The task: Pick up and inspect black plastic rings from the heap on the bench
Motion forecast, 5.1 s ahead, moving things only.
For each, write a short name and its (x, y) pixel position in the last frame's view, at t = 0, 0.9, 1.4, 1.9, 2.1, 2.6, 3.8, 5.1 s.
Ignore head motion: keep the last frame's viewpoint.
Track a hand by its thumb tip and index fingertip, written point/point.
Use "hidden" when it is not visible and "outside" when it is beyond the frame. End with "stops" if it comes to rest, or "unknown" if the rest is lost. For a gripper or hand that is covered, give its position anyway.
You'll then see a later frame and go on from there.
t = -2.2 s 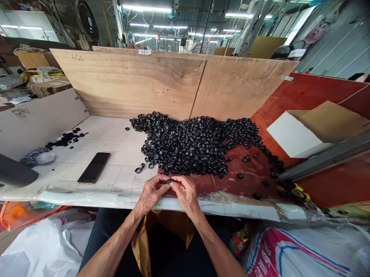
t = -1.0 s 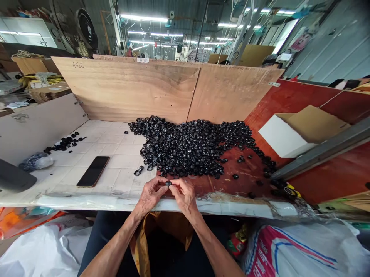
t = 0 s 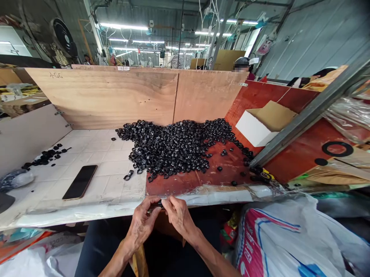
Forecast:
black plastic ring: hidden (174, 173) (166, 178) (161, 183) (161, 183) (164, 185) (162, 186) hidden
left hand: (195, 208)/(196, 202) (198, 184)/(199, 178) (197, 183)/(199, 184) (196, 185)/(195, 182) (197, 185)/(195, 182) (198, 187)/(198, 183) (198, 186)/(196, 183) (192, 184)/(190, 179)
right hand: (199, 202)/(200, 212) (210, 178)/(207, 172) (205, 182)/(199, 178) (200, 187)/(196, 183) (201, 186)/(199, 182) (200, 185)/(200, 182) (199, 187)/(199, 186) (199, 183)/(197, 180)

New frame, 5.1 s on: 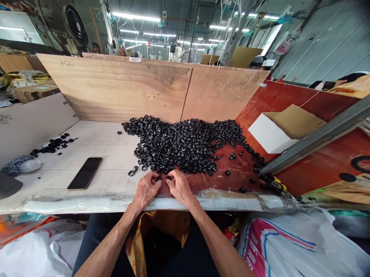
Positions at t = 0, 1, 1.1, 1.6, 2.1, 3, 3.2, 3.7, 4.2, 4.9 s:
black plastic ring: (169, 178) (164, 181) (164, 181) (164, 181) (164, 182) (167, 188) (164, 196) (162, 214) hidden hidden
left hand: (196, 182)/(195, 177) (200, 183)/(200, 180) (200, 183)/(199, 180) (200, 183)/(200, 180) (200, 184)/(199, 180) (203, 191)/(201, 185) (202, 201)/(201, 195) (200, 223)/(201, 218) (197, 242)/(206, 233) (191, 178)/(192, 173)
right hand: (204, 181)/(202, 178) (200, 182)/(198, 181) (201, 182)/(198, 180) (202, 182)/(201, 176) (203, 178)/(204, 188) (204, 189)/(203, 188) (204, 198)/(204, 199) (201, 222)/(202, 222) (201, 222)/(204, 229) (207, 173)/(206, 170)

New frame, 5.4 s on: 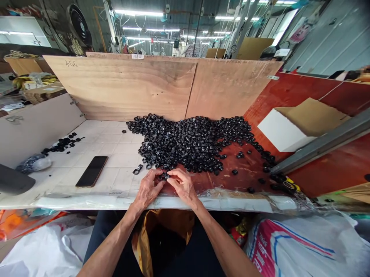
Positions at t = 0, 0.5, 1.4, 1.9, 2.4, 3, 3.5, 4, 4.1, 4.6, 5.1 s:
left hand: (198, 181)/(198, 174) (200, 183)/(200, 178) (199, 182)/(199, 177) (202, 186)/(203, 181) (200, 182)/(199, 177) (205, 181)/(210, 174) (198, 184)/(199, 179) (197, 183)/(197, 177) (197, 184)/(198, 177) stops
right hand: (204, 180)/(201, 177) (204, 180)/(201, 178) (204, 180)/(205, 186) (204, 184)/(202, 183) (216, 178)/(213, 175) (220, 173)/(223, 158) (214, 178)/(211, 171) (203, 181)/(197, 178) (204, 180)/(199, 179) (206, 179)/(206, 174) (205, 180)/(203, 177)

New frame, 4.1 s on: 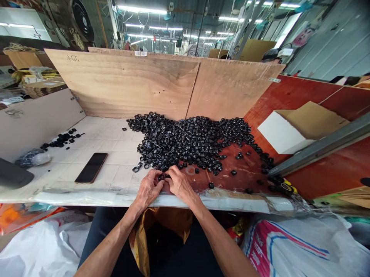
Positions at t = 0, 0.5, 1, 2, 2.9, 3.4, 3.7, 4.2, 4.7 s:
black plastic ring: (161, 178) (161, 178) (163, 178) (163, 181) (164, 181) (166, 180) (166, 182) (162, 189) (163, 193)
right hand: (203, 178)/(198, 177) (206, 177)/(205, 173) (205, 178)/(202, 175) (204, 179)/(198, 177) (204, 181)/(199, 179) (204, 181)/(200, 178) (203, 181)/(200, 179) (200, 179)/(200, 180) (202, 180)/(198, 181)

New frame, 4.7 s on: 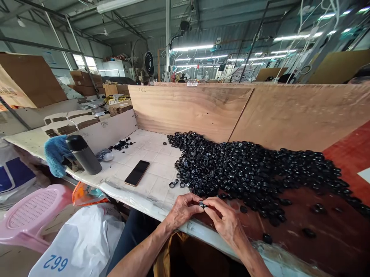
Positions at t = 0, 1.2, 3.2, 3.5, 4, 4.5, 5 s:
black plastic ring: (202, 205) (203, 194) hidden hidden hidden hidden hidden
black plastic ring: hidden hidden (207, 196) (205, 188) (204, 192) (206, 200) (206, 194)
right hand: (243, 206)/(237, 205) (244, 209)/(242, 209) (241, 205)/(238, 203) (244, 207)/(241, 204) (243, 205)/(240, 210) stops

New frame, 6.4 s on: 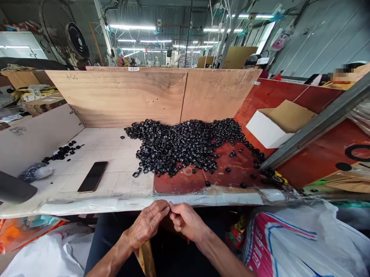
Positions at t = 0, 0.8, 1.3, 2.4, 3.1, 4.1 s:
black plastic ring: hidden (168, 177) (165, 179) (169, 188) (170, 182) (170, 180)
left hand: (196, 219)/(207, 213) (194, 181)/(195, 178) (197, 184)/(197, 178) (201, 184)/(198, 183) (200, 183)/(199, 181) (198, 182)/(198, 181)
right hand: (202, 202)/(206, 214) (206, 179)/(203, 181) (203, 181)/(200, 179) (201, 181)/(199, 184) (201, 178)/(204, 186) (202, 179)/(201, 183)

